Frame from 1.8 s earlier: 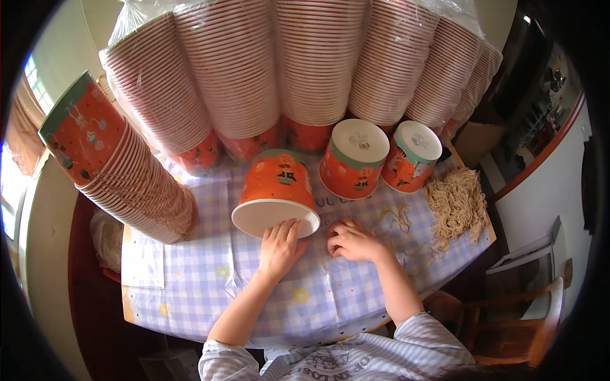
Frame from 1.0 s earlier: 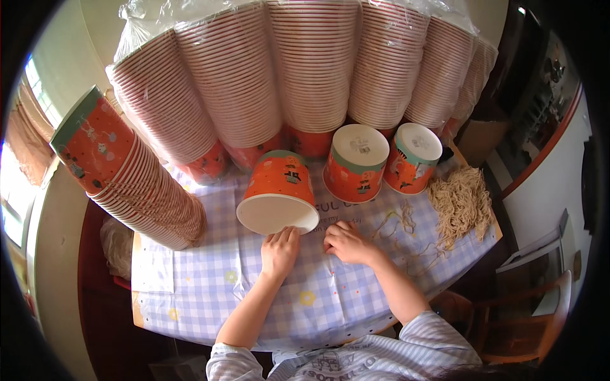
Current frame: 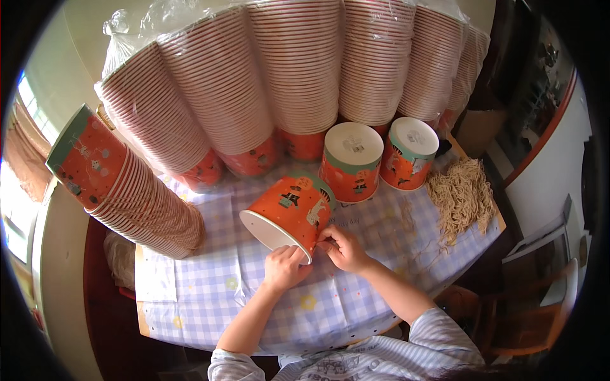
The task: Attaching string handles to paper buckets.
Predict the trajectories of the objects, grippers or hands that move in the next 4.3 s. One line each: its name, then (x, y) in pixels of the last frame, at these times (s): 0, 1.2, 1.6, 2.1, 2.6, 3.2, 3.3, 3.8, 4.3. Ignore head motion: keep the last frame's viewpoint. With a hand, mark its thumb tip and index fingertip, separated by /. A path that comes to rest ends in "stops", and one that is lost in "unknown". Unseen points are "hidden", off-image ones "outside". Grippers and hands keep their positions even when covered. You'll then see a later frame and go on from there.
right hand: (319, 243)/(320, 238) (319, 251)/(320, 247) (321, 252)/(322, 243) (318, 258)/(320, 251) (318, 259)/(320, 251) (317, 258)/(320, 248) (319, 257)/(320, 248) (316, 262)/(318, 251) (315, 263)/(315, 253)

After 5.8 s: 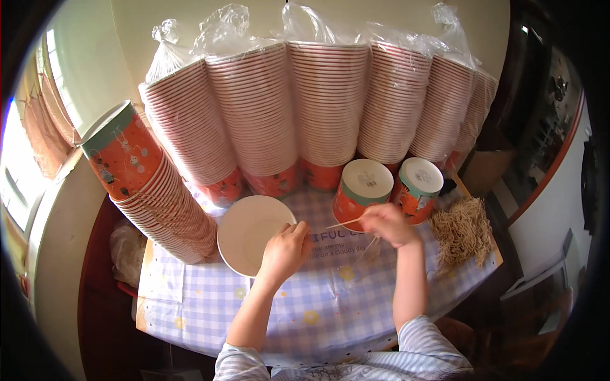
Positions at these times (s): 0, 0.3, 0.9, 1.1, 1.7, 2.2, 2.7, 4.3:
orange paper bucket: (256, 236) (252, 239) (263, 246) stops
beige twine string: (351, 222) (377, 211) (367, 220) (352, 216) (309, 231) (320, 241) (320, 241) (304, 240)
left hand: (308, 237)/(305, 234) (302, 238)/(300, 236) (303, 244)/(303, 240) (297, 231)/(299, 235) (299, 236)/(299, 231) (314, 244)/(313, 241) (314, 247)/(313, 244) (299, 242)/(296, 236)
right hand: (361, 219)/(360, 227) (448, 178)/(443, 194) (388, 192)/(390, 195) (369, 203)/(372, 207) (306, 253)/(304, 245) (323, 245)/(326, 245) (332, 237)/(327, 237) (307, 249)/(309, 232)

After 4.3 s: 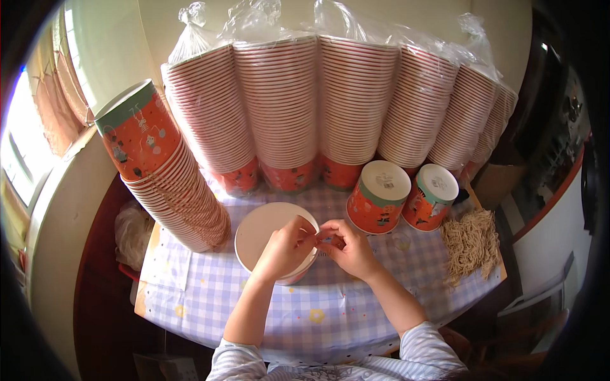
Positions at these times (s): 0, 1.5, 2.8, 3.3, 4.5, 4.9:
left hand: (312, 238)/(309, 232) (315, 243)/(315, 240) (314, 246)/(313, 242) (318, 245)/(317, 243) (318, 249)/(321, 241) (315, 243)/(314, 242)
right hand: (319, 246)/(323, 229) (321, 237)/(329, 227) (328, 239)/(333, 230) (326, 250)/(323, 242) (327, 243)/(333, 240) (327, 240)/(329, 236)

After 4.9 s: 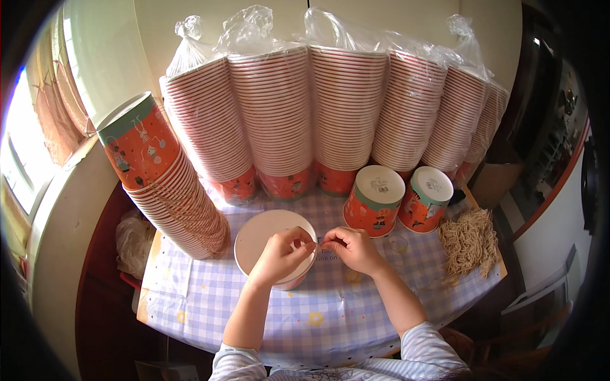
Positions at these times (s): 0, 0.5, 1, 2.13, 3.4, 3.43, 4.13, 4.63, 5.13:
orange paper bucket: (275, 250) (275, 250) (275, 250) (275, 249) (270, 232) stops
beige twine string: (318, 247) (311, 248) (307, 247) (312, 260) (289, 285) (288, 285) (293, 298) stops
left hand: (311, 247)/(310, 246) (301, 236)/(301, 238) (296, 230)/(296, 230) (309, 271)/(298, 262) (294, 295)/(296, 294) (294, 295)/(296, 294) (286, 263)/(291, 264) stops
right hand: (323, 244)/(325, 240) (320, 251)/(319, 247) (317, 256)/(316, 252) (323, 275)/(322, 271) (300, 306)/(305, 304) (300, 306)/(304, 304) (299, 322)/(302, 318) (304, 333)/(306, 329) (303, 332)/(307, 328)

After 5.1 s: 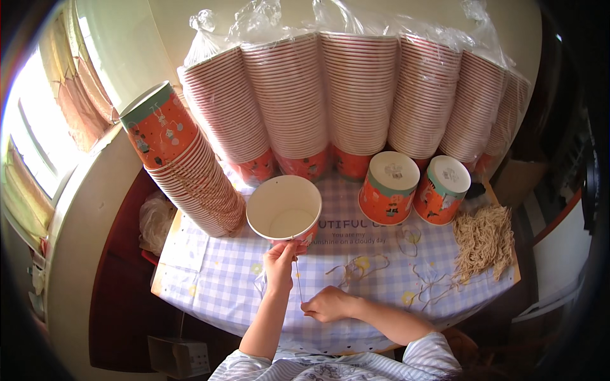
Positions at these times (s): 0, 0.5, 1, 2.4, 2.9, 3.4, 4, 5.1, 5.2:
orange paper bucket: (284, 211) (283, 212) (284, 218) (311, 245) stops
beige twine string: (299, 282) (305, 279) (361, 230) (337, 217) (305, 250) (302, 256) (305, 255) (290, 235) (290, 236)
left hand: (293, 242)/(299, 243) (270, 248)/(269, 246) (271, 248)/(272, 243) (308, 226)/(307, 221) (261, 256)/(262, 254) (271, 260)/(275, 257) (271, 260)/(274, 258) (279, 254)/(277, 250) (279, 253)/(277, 250)
right hand: (307, 314)/(312, 310) (320, 303)/(318, 306) (436, 219)/(417, 216) (360, 205)/(342, 203) (304, 251)/(291, 230) (305, 254)/(294, 237) (302, 255)/(295, 244) (283, 248)/(280, 248) (283, 249)/(282, 249)

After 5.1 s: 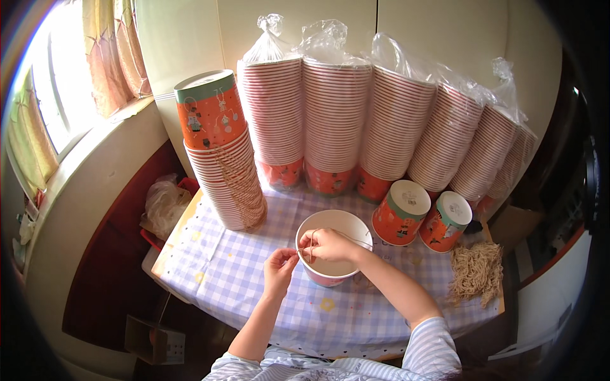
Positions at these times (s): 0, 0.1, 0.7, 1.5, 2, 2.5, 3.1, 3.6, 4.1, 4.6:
beige twine string: (313, 239) (313, 240) (312, 240) (312, 238) (321, 232) (322, 236) (318, 240) (318, 239) (326, 226) (324, 230)
left hand: (298, 255)/(297, 251) (298, 254)/(297, 251) (297, 255)/(296, 248) (296, 251)/(294, 249) (303, 251)/(303, 251) (309, 251)/(308, 250) (305, 254)/(302, 251) (293, 251)/(302, 242) (310, 247)/(308, 242) (319, 236)/(316, 231)
right hand: (305, 249)/(302, 249) (305, 250)/(302, 250) (310, 251)/(310, 248) (304, 249)/(305, 247) (309, 243)/(309, 243) (315, 248)/(312, 245) (311, 254)/(309, 252) (318, 248)/(319, 247) (324, 238)/(317, 234) (325, 234)/(319, 229)

